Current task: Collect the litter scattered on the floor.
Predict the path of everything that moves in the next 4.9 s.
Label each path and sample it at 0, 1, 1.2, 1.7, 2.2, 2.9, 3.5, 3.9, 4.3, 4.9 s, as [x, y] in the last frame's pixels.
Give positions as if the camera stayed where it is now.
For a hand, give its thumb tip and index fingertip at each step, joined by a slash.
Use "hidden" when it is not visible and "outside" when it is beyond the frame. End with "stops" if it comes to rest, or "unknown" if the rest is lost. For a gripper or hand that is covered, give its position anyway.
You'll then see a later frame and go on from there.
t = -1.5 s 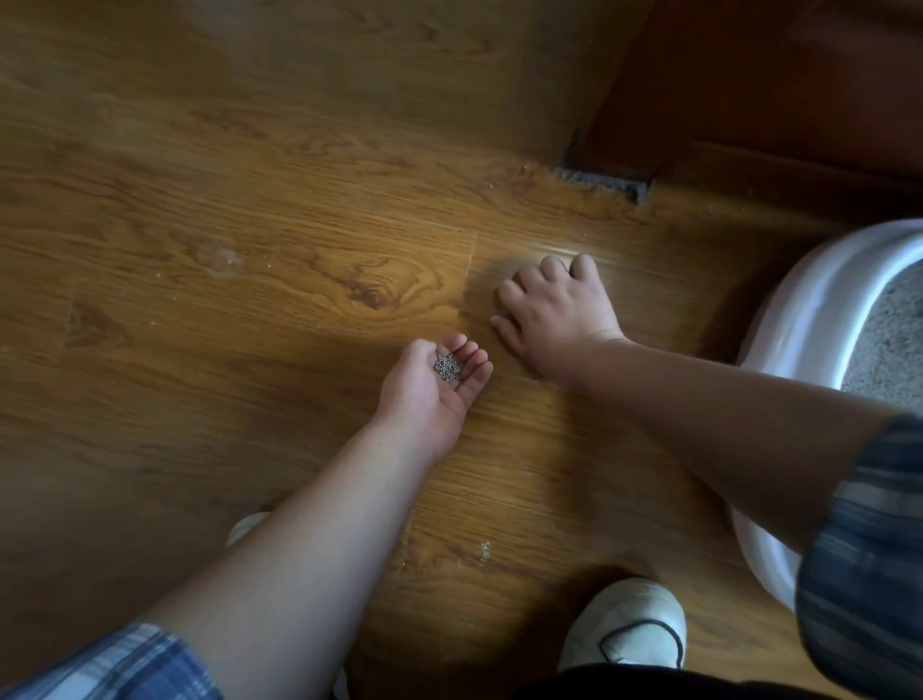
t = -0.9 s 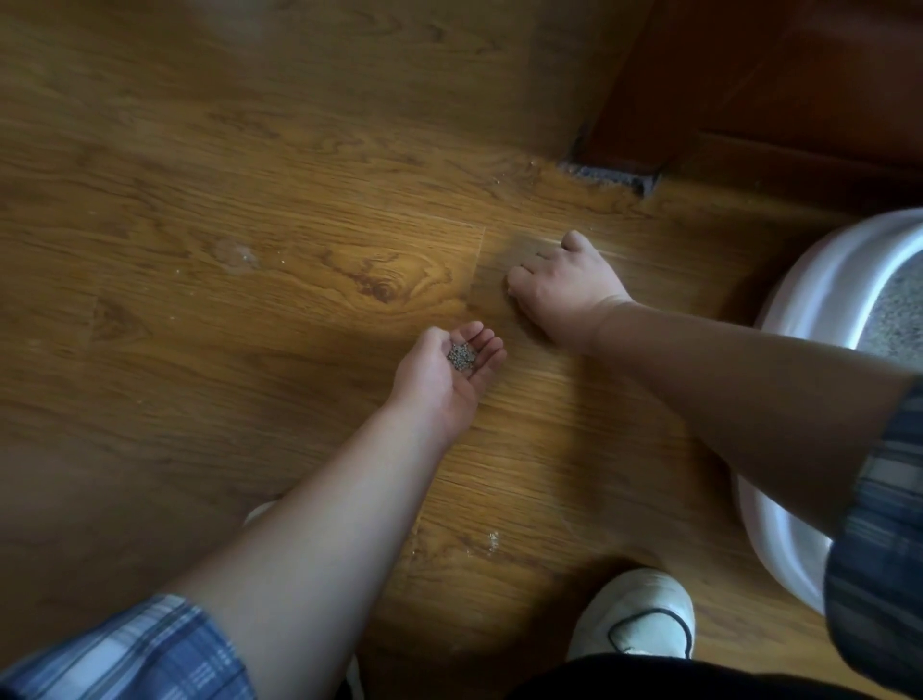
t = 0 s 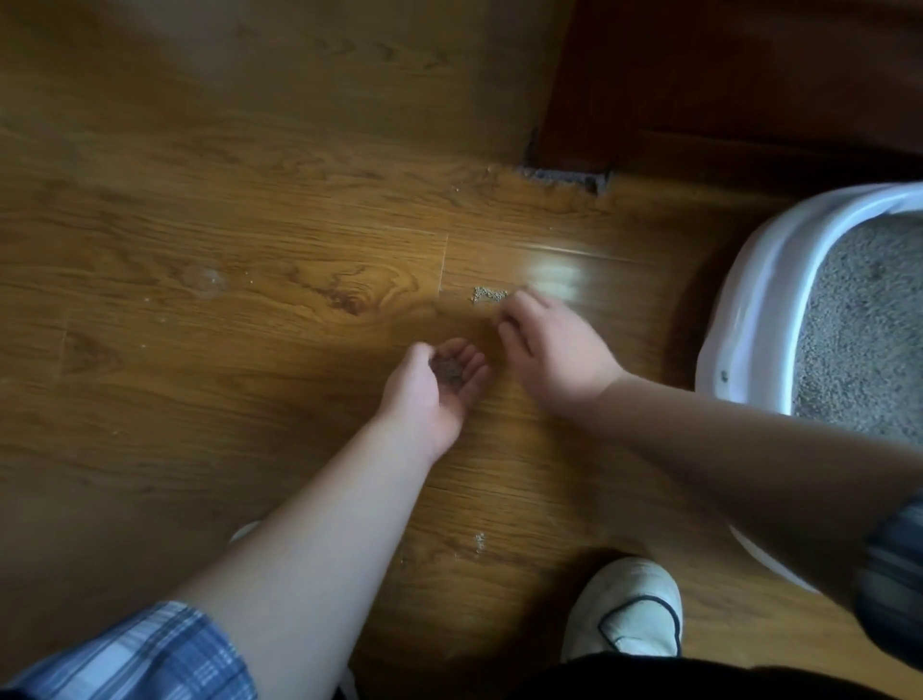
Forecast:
handful of gray cat litter granules: [448, 371] [437, 357] [440, 362] [442, 368] [443, 373] [426, 366] [443, 363] [441, 366] [442, 363] [450, 368]
small cluster of gray cat litter granules: [487, 294] [484, 296] [486, 295] [492, 296] [492, 296] hidden hidden [509, 299] [497, 308] [494, 308]
left hand: [444, 349]/[465, 343] [433, 341]/[455, 332] [437, 347]/[462, 337] [466, 355]/[488, 348] [443, 353]/[461, 341] [420, 349]/[440, 337] [436, 345]/[459, 334] [437, 349]/[458, 337] [439, 347]/[461, 336] [445, 352]/[471, 340]
right hand: [502, 327]/[502, 326] [506, 299]/[502, 296] [509, 302]/[506, 299] [490, 381]/[484, 383] [467, 375]/[457, 358] [485, 341]/[486, 277] [528, 333]/[495, 298] [536, 320]/[512, 284] [512, 318]/[499, 306] [514, 304]/[505, 312]

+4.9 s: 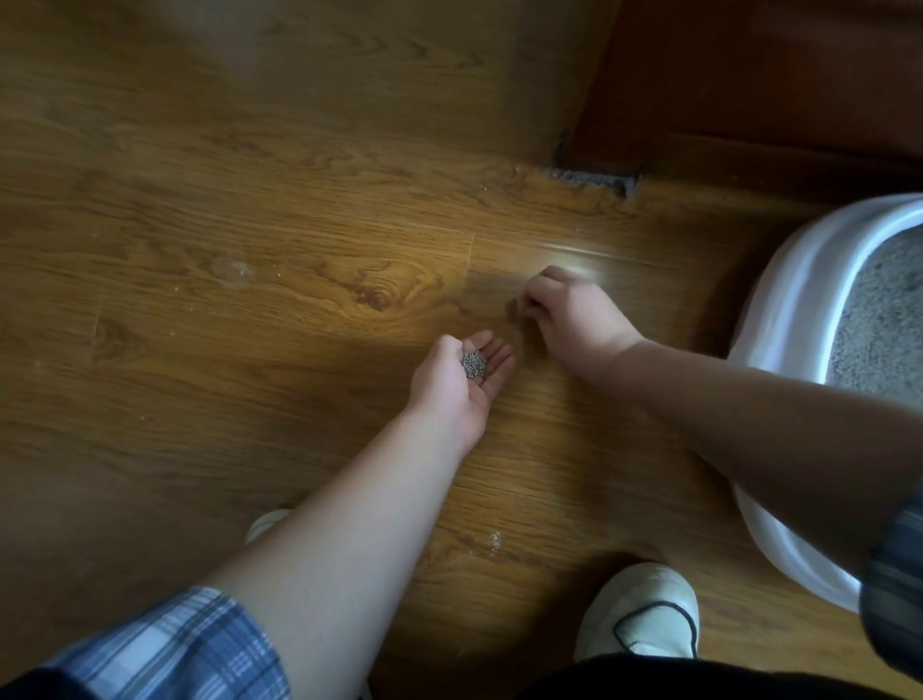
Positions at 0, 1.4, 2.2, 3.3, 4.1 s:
handful of gray cat litter granules: [473, 365] [455, 362] [454, 370] [457, 366] [473, 381]
left hand: [469, 349]/[495, 338] [449, 344]/[469, 335] [450, 349]/[471, 342] [452, 349]/[476, 338] [474, 360]/[491, 350]
right hand: [538, 304]/[530, 311] [538, 339]/[545, 282] [530, 321]/[552, 282] [518, 306]/[530, 315] [490, 383]/[484, 369]

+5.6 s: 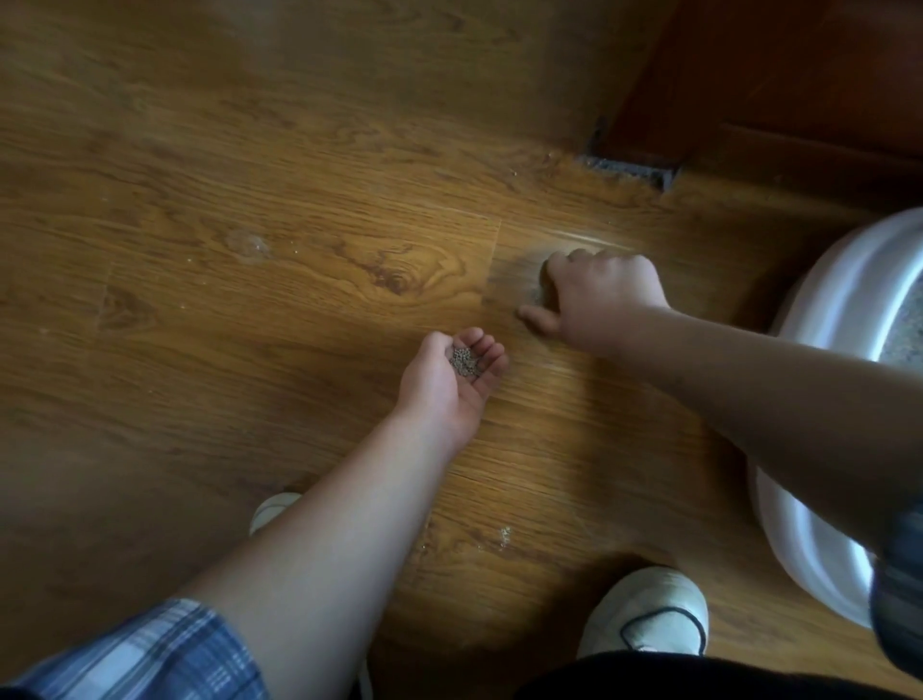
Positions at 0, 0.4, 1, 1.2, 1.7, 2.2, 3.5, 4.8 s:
handful of gray cat litter granules: [463, 359] [465, 362] [478, 364] [497, 372] [484, 368] [472, 364] [482, 361] [505, 376]
small cluster of gray cat litter granules: [531, 293] [523, 293] [527, 301] [544, 296] [544, 296] hidden [539, 295] [549, 302]
left hand: [460, 341]/[482, 333] [459, 344]/[482, 336] [473, 350]/[501, 341] [493, 351]/[510, 349] [515, 358]/[524, 351] [468, 345]/[493, 336] [480, 343]/[507, 333] [497, 356]/[522, 354]
right hand: [520, 306]/[561, 279] [534, 293]/[544, 290] [541, 289]/[559, 306] [511, 354]/[523, 363] [538, 385]/[523, 364] [553, 329]/[520, 294] [561, 311]/[538, 285] [538, 389]/[512, 386]

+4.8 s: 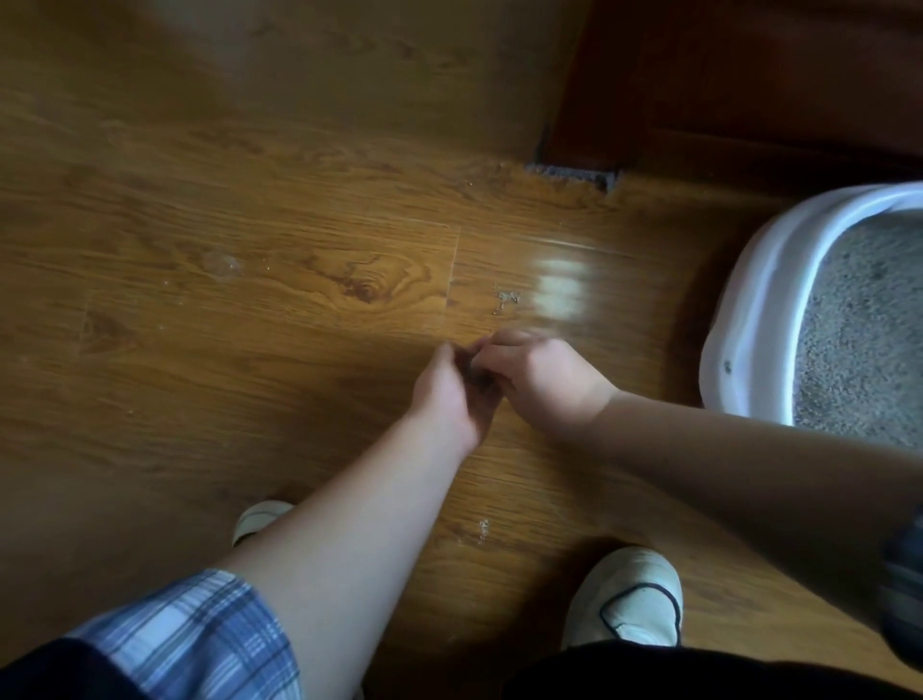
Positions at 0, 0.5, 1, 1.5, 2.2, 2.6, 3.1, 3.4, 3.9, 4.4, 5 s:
handful of gray cat litter granules: [470, 371] [443, 356] [432, 359] [434, 360] [439, 368] [440, 366] [462, 366] [475, 373] [450, 368] stops
left hand: [463, 353]/[484, 348] [439, 339]/[459, 330] [429, 342]/[449, 331] [428, 341]/[449, 331] [433, 348]/[455, 338] [436, 348]/[455, 337] [457, 344]/[481, 338] [468, 349]/[494, 338] [448, 351]/[468, 340] [443, 347]/[464, 338] [437, 348]/[460, 338]
right hand: [499, 379]/[476, 379] [545, 328]/[537, 276] [510, 340]/[511, 285] [508, 322]/[495, 273] [507, 315]/[499, 289] [504, 301]/[508, 299] [480, 363]/[479, 365] [508, 361]/[477, 343] [517, 332]/[518, 281] [512, 316]/[504, 291] [499, 297]/[504, 298]

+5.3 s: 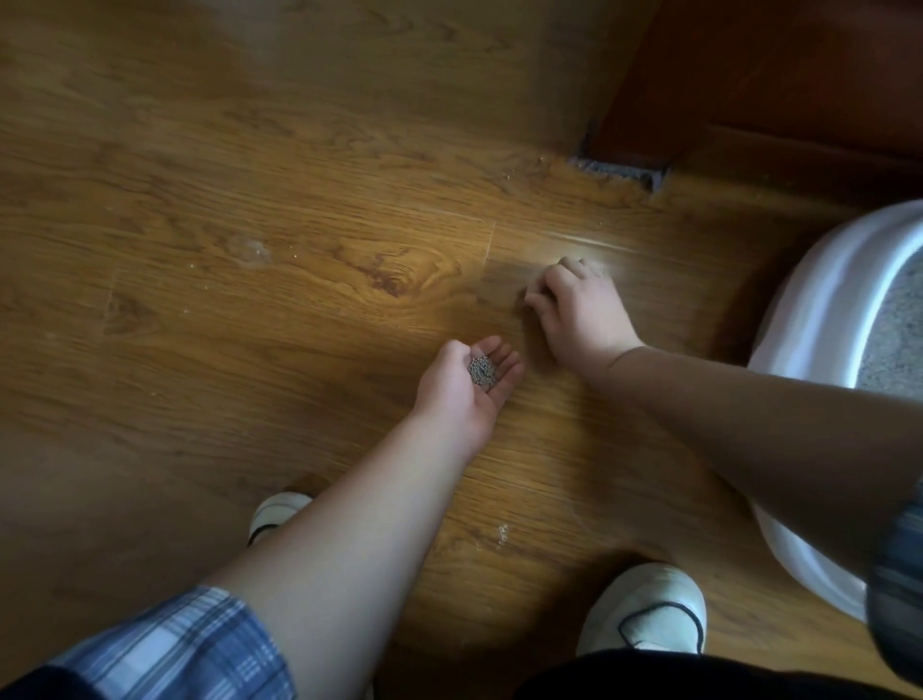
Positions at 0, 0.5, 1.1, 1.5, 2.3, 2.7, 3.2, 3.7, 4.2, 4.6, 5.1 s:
left hand: [475, 351]/[502, 343] [492, 349]/[516, 343] [467, 345]/[490, 337] [464, 344]/[489, 337] [460, 350]/[482, 342] [465, 348]/[488, 340] [496, 354]/[521, 347] [473, 353]/[497, 343] [468, 356]/[487, 345] [469, 351]/[491, 339] [471, 347]/[498, 339]
right hand: [534, 295]/[535, 299] [525, 368]/[499, 356] [548, 341]/[551, 285] [538, 337]/[534, 286] [524, 304]/[525, 297] [522, 294]/[528, 295] [521, 376]/[504, 370] [545, 338]/[541, 288] [525, 322]/[521, 294] [520, 304]/[524, 302] [521, 306]/[520, 308]

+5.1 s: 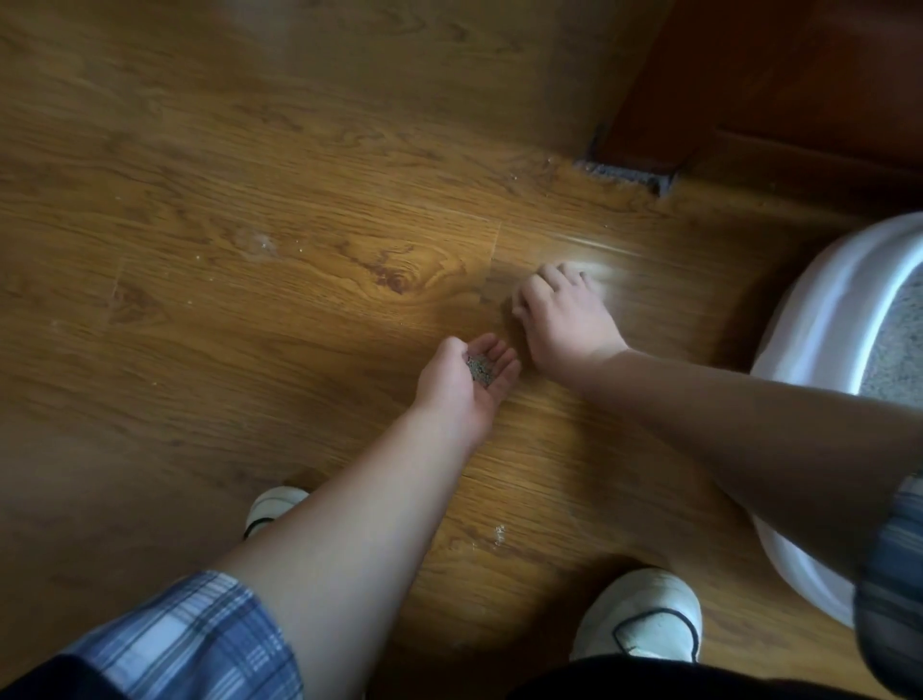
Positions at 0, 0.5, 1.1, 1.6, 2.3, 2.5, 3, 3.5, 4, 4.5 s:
handful of gray cat litter granules: [480, 369] [485, 376] [461, 371] [459, 366] [471, 364] [489, 370] [469, 373] [452, 372] [456, 361] [480, 367]
small cluster of gray cat litter granules: [519, 302] [521, 305] [509, 307] [501, 308] [508, 303] [511, 302] [511, 302] [500, 299] [491, 296] [503, 299]
left hand: [473, 346]/[500, 339] [478, 353]/[503, 345] [460, 351]/[481, 340] [457, 347]/[479, 337] [467, 348]/[492, 337] [483, 343]/[508, 338] [469, 355]/[491, 344] [449, 352]/[470, 341] [452, 343]/[473, 332] [481, 341]/[501, 333]
right hand: [525, 307]/[524, 309] [548, 346]/[527, 309] [526, 336]/[523, 297] [510, 312]/[510, 301] [527, 261]/[529, 264] [504, 355]/[505, 359] [542, 309]/[548, 254] [512, 328]/[504, 305] [501, 301]/[502, 298] [492, 354]/[484, 355]

